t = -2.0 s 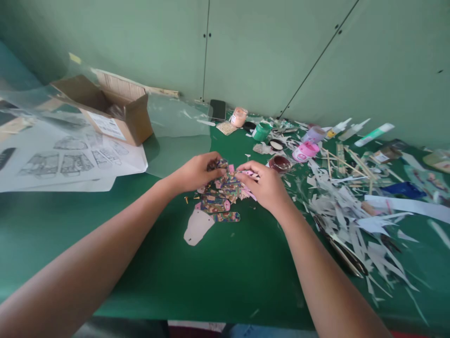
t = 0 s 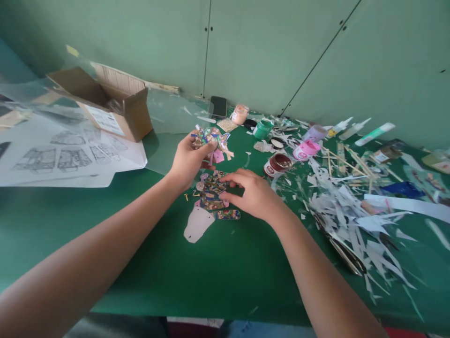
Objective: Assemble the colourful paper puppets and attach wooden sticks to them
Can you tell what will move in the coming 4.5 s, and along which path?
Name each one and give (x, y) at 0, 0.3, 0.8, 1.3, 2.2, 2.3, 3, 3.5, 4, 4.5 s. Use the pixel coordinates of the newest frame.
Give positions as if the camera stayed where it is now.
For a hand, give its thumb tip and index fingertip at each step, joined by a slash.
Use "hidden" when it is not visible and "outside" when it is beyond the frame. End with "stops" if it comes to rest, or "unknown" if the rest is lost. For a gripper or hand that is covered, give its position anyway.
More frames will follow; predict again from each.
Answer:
colourful paper puppet head with ornate headdress: (213, 145) (212, 143) (210, 146) (206, 140) (201, 136) (201, 137) (211, 138) (213, 140) (221, 146) (225, 148)
patterned paper puppet limb with wide pink end: hidden (221, 176) (221, 176) (221, 176) (243, 165) (243, 161) (235, 167) (235, 169) (241, 179) (244, 181)
left hand: (218, 144)/(210, 143) (219, 145)/(211, 146) (216, 146)/(207, 145) (210, 139)/(207, 139) (212, 142)/(203, 144) (213, 145)/(207, 147) (221, 146)/(216, 151) (226, 149)/(221, 152) (235, 159)/(226, 159) (241, 161)/(230, 167)
right hand: (223, 193)/(221, 184) (224, 189)/(224, 192) (225, 188)/(230, 196) (246, 171)/(244, 175) (247, 164)/(252, 169) (247, 162)/(254, 167) (235, 171)/(241, 174) (232, 173)/(239, 174) (237, 166)/(238, 173) (239, 166)/(241, 175)

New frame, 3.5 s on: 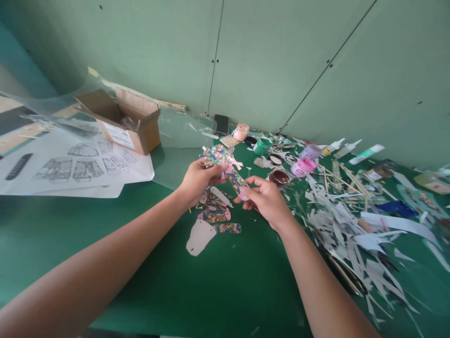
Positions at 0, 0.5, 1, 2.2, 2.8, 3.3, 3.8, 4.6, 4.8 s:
colourful paper puppet head with ornate headdress: (219, 158) (227, 163) (230, 164) (230, 166) (220, 157) (222, 159) (223, 160) (227, 164) (229, 165)
patterned paper puppet limb with wide pink end: (238, 184) (244, 194) (247, 196) (247, 196) (240, 184) (242, 186) (241, 190) (242, 194) (242, 194)
left hand: (231, 165)/(226, 168) (239, 175)/(231, 174) (244, 177)/(234, 182) (245, 178)/(235, 182) (232, 166)/(223, 172) (234, 169)/(224, 175) (235, 170)/(223, 178) (236, 173)/(225, 185) (238, 174)/(226, 186)
right hand: (236, 188)/(242, 189) (241, 182)/(241, 188) (243, 181)/(244, 190) (242, 183)/(245, 192) (261, 193)/(256, 190) (256, 194)/(251, 194) (258, 179)/(254, 178) (247, 181)/(241, 179) (244, 184)/(241, 186)

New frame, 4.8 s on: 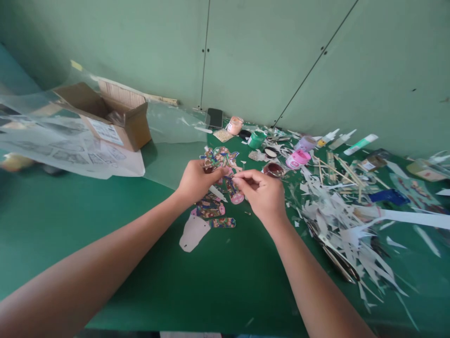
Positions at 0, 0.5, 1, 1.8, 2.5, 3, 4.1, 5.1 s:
colourful paper puppet head with ornate headdress: (220, 160) (221, 161) (222, 162) (223, 167) (230, 186) (228, 192) (231, 198) (230, 194)
left hand: (229, 169)/(217, 181) (229, 170)/(217, 183) (229, 171)/(220, 182) (231, 174)/(223, 182) (236, 184)/(238, 182) (236, 188)/(236, 184) (232, 185)/(235, 187) (235, 186)/(232, 184)
right hand: (236, 179)/(233, 181) (237, 178)/(234, 179) (229, 184)/(228, 183) (236, 177)/(233, 179) (244, 179)/(238, 183) (248, 181)/(238, 183) (249, 183)/(242, 179) (247, 183)/(235, 177)

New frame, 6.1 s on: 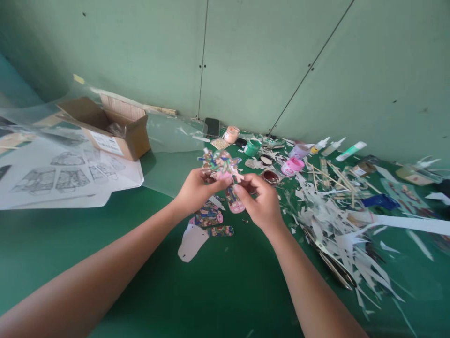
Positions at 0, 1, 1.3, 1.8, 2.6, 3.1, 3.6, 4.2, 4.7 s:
colourful paper puppet head with ornate headdress: (221, 166) (203, 156) (225, 209) (228, 213) (219, 164) (181, 145) (190, 148) (203, 147) (184, 139)
patterned paper puppet limb with wide pink end: (234, 198) (226, 184) (235, 180) (235, 176) (235, 196) (209, 164) (212, 174) (219, 179) (204, 168)
left hand: (233, 181)/(227, 185) (219, 165)/(213, 171) (231, 189)/(233, 191) (228, 191)/(232, 196) (232, 179)/(221, 187) (198, 151)/(193, 159) (204, 157)/(200, 165) (214, 164)/(208, 174) (199, 155)/(195, 162)
right hand: (235, 186)/(234, 187) (253, 178)/(246, 170) (252, 177)/(252, 171) (255, 173)/(251, 171) (246, 179)/(244, 187) (216, 212)/(210, 203) (222, 196)/(220, 193) (227, 190)/(227, 201) (223, 203)/(221, 199)

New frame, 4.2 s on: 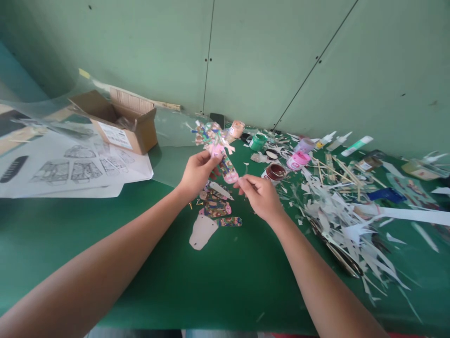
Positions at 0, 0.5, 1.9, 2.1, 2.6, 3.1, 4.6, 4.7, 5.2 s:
colourful paper puppet head with ornate headdress: (212, 138) (194, 131) (199, 133) (200, 133) (200, 134) (201, 135) (227, 148) stops
patterned paper puppet limb with wide pink end: (228, 170) (213, 160) (215, 163) (216, 163) (217, 165) (217, 166) (236, 181) stops
narrow patterned paper puppet limb with pale round end: (215, 204) (215, 204) (215, 204) (217, 203) (218, 204) (223, 206) (255, 171) (255, 171) (270, 165)
left hand: (223, 155)/(217, 166) (208, 146)/(204, 154) (212, 150)/(207, 158) (213, 150)/(207, 159) (211, 152)/(207, 159) (212, 154)/(208, 160) (237, 167)/(222, 177) (237, 166)/(223, 177) (237, 167)/(223, 173)
right hand: (236, 181)/(235, 192) (230, 195)/(228, 191) (220, 204)/(222, 205) (221, 205)/(220, 203) (219, 207)/(214, 202) (219, 209)/(217, 206) (250, 170)/(257, 175) (250, 171)/(257, 176) (268, 169)/(270, 174)

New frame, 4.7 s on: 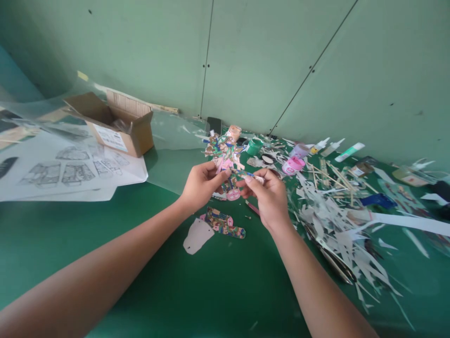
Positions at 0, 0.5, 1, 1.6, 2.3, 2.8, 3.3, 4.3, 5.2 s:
colourful paper puppet head with ornate headdress: (224, 152) (221, 152) (215, 152) (215, 153) (218, 154) (214, 153) (216, 153) (224, 149) (222, 157)
narrow patterned paper puppet limb with pale round end: (250, 176) (264, 170) (241, 186) (234, 191) (233, 191) (243, 184) (240, 187) (241, 185) (257, 177)
left hand: (233, 171)/(218, 182) (232, 171)/(218, 177) (225, 161)/(218, 172) (225, 160)/(221, 170) (230, 162)/(222, 171) (227, 159)/(220, 167) (229, 158)/(222, 167) (233, 165)/(225, 167) (240, 172)/(227, 182)
right hand: (245, 176)/(252, 180) (263, 174)/(265, 179) (236, 187)/(241, 194) (232, 194)/(237, 199) (231, 193)/(238, 200) (239, 186)/(247, 193) (236, 190)/(245, 196) (237, 187)/(246, 195) (254, 173)/(259, 188)

